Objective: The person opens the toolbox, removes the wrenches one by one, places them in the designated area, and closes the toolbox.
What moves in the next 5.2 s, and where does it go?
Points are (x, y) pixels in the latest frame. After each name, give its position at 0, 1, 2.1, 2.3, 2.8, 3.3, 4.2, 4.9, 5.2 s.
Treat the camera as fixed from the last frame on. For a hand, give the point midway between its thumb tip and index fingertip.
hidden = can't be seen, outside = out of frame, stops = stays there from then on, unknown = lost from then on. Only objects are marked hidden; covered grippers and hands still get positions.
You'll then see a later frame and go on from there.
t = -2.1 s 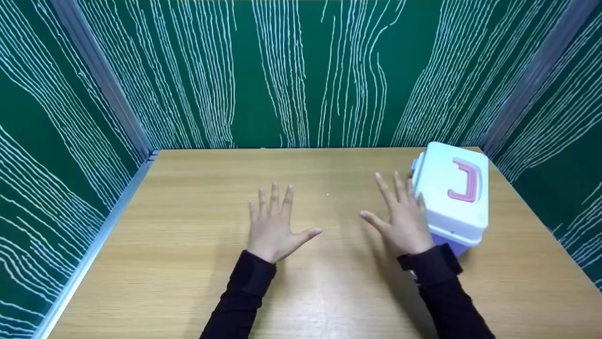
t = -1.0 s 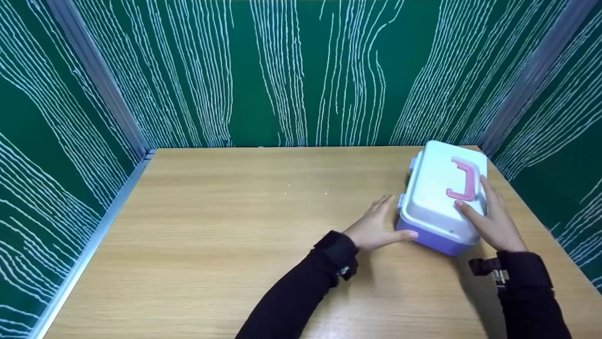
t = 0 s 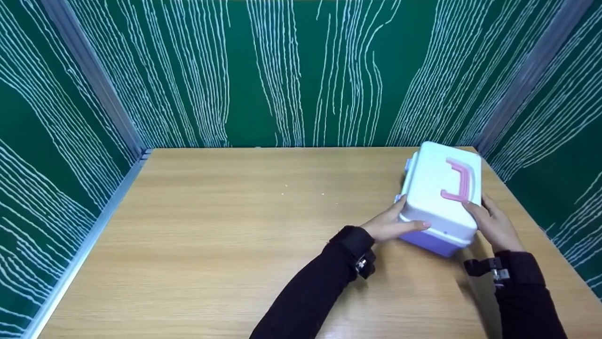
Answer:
purple toolbox with white lid and pink handle: (439, 198) (392, 200) (332, 212) (326, 216) (319, 220) stops
left hand: (431, 202) (377, 205) (315, 216) (309, 222) (301, 228) (339, 225) (357, 240) stops

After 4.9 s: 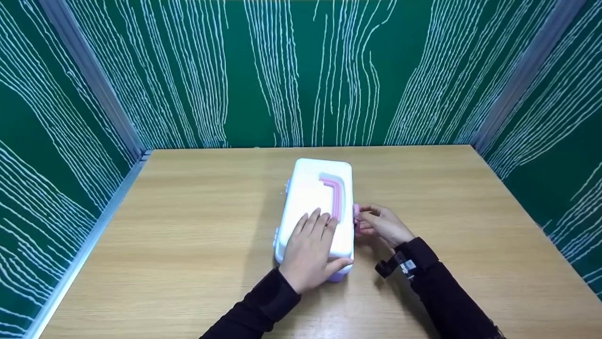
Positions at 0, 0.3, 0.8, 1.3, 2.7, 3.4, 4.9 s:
purple toolbox with white lid and pink handle: (317, 218) (317, 219) (317, 218) (317, 218) (317, 218) (313, 217) (297, 214)
left hand: (355, 237) (355, 237) (356, 237) (355, 237) (368, 252) (357, 234) (249, 195)

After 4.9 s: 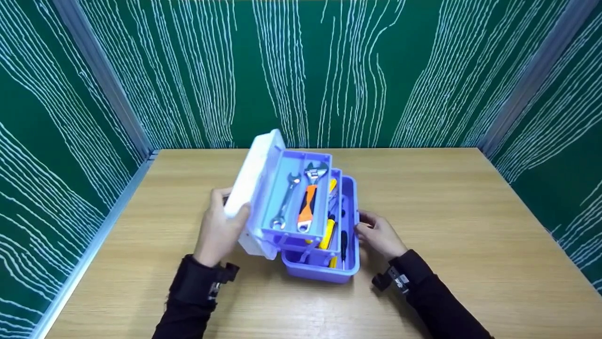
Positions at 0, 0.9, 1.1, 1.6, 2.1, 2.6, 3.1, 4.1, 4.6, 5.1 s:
purple toolbox with white lid and pink handle: (303, 215) (292, 216) (290, 217) stops
silver open-ended wrench: (286, 201) (286, 201) (286, 201) (286, 201) (286, 201) (286, 201) (286, 201) (238, 201) (226, 197) (238, 164)
left hand: (255, 196) (228, 215) (229, 223) (232, 236) (223, 221) (232, 184) (255, 189) (254, 198) (247, 192) (255, 168)

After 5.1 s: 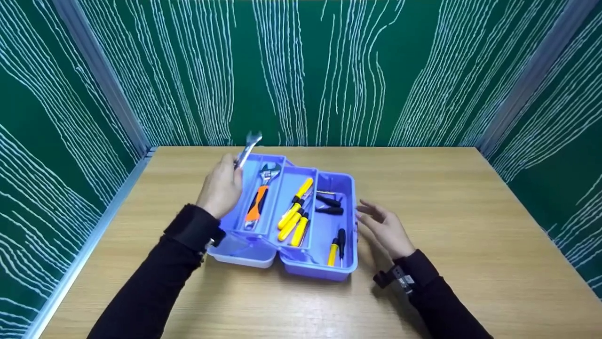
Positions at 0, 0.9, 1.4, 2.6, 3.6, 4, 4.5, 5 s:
silver open-ended wrench: (239, 162) (330, 217) (338, 219) (397, 204) (396, 220) (390, 224) (385, 225) (384, 226)
left hand: (253, 166) (341, 221) (347, 226) (239, 200) (230, 205) stops
right hand: (370, 206) (345, 215) (347, 217) (405, 197) (403, 216) (402, 220) (399, 228) (398, 229)

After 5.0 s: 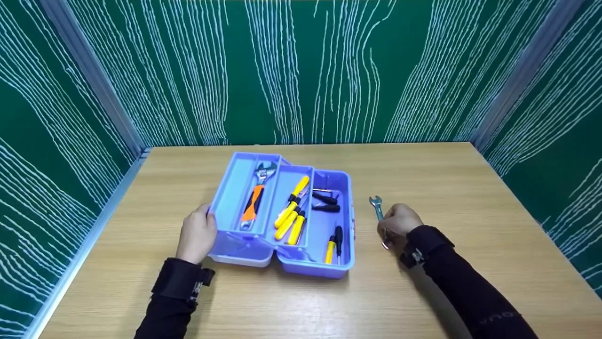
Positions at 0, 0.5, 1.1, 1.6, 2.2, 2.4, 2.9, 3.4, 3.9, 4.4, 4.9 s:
adjustable wrench with orange handle: (256, 195) (256, 195) (256, 195) (256, 195) (256, 195) (256, 195) (255, 195) (253, 191) (252, 187) (259, 175) (304, 192)
left hand: (225, 205) (225, 206) (225, 206) (235, 187) (275, 182) (273, 194) (274, 198) (272, 195) (270, 186) (276, 169) (318, 188)
right hand: (395, 224) (370, 201) (358, 211) (358, 211) (359, 211) (358, 212) (358, 211) (358, 212) (359, 212) (362, 206) (349, 195)

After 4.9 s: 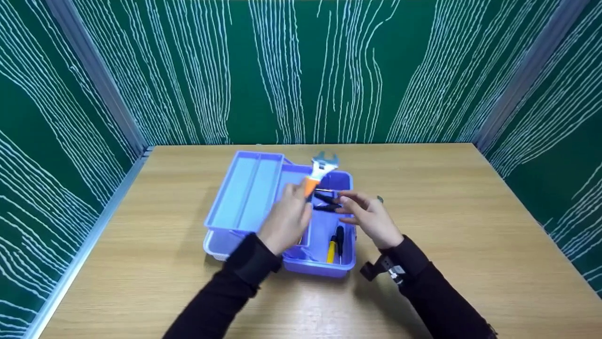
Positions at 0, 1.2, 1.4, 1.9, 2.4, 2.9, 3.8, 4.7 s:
adjustable wrench with orange handle: (307, 190) (359, 203) (380, 198) (415, 203) (428, 211) (428, 219) (426, 221) (426, 223)
left hand: (321, 187) (326, 201) (290, 193) (234, 192) (230, 201) stops
right hand: (352, 194) (367, 198) (386, 194) (421, 198) (432, 206) (436, 213) (437, 222) (396, 198)

